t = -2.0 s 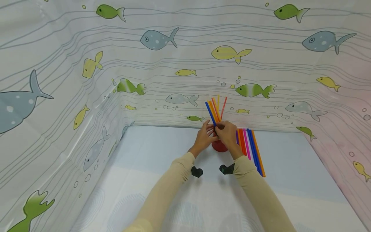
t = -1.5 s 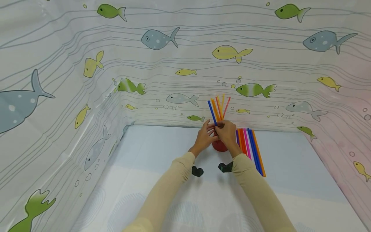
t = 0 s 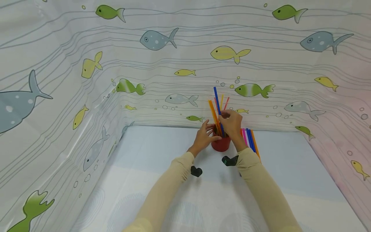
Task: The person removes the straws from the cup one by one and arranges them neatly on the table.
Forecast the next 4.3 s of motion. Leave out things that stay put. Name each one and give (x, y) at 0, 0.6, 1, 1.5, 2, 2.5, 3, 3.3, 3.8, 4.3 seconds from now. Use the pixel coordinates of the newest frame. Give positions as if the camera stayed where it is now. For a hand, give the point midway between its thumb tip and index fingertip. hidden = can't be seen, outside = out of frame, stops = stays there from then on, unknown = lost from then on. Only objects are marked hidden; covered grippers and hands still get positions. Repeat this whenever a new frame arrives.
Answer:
thick blue straw: (219, 111) (236, 98) (246, 104) (255, 117) (260, 128) (261, 137) (262, 144) (262, 148) stops
right hand: (217, 113) (233, 98) (244, 104) (254, 117) (259, 126) (260, 135) (260, 142) (260, 145) (259, 147) (258, 148)

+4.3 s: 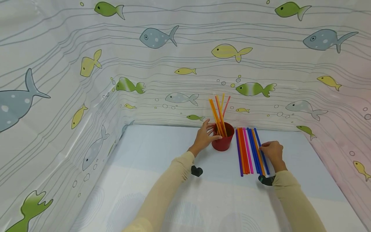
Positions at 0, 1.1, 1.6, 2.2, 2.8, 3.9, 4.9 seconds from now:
right hand: (259, 148) (252, 130) (235, 120) (220, 122) (216, 124) (215, 124) (219, 115)

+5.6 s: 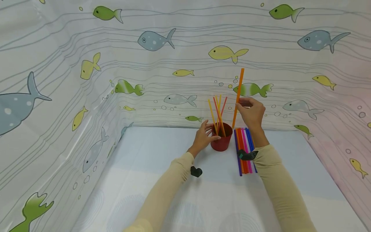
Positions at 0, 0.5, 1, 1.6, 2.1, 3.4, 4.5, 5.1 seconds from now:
thick orange straw: (238, 99) (254, 104) (262, 118) (265, 131) (265, 141) (263, 150) (263, 152) (258, 141)
right hand: (236, 100) (252, 106) (261, 117) (263, 129) (263, 139) (261, 148) (262, 149) (249, 133)

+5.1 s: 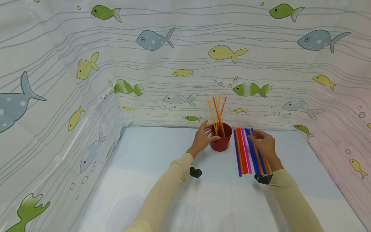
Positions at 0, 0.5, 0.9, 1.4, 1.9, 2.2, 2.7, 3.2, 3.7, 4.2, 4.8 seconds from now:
left hand: (210, 128) (209, 127) (211, 128) (211, 128) (209, 128) (210, 128) (210, 129) (209, 128) (208, 121) (211, 120) (211, 118)
right hand: (249, 134) (227, 129) (220, 127) stops

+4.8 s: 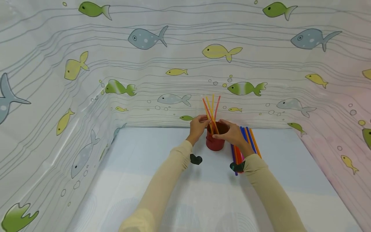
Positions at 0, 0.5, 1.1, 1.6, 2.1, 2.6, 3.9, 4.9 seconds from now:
thin yellow straw: (210, 116) (210, 116) (206, 115) (202, 109) (198, 106) (195, 113) (195, 146) (189, 152)
left hand: (207, 118) (207, 118) (205, 115) (199, 105) (194, 98) (191, 106) (191, 136) (190, 141)

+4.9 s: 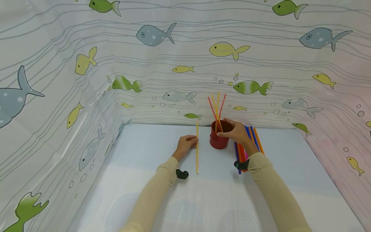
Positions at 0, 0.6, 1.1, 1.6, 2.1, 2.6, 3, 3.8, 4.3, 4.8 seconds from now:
thin yellow straw: (198, 148) (207, 153) stops
left hand: (194, 139) (191, 138) (190, 138) (191, 134) (199, 125) (200, 125) (205, 122) (211, 114) stops

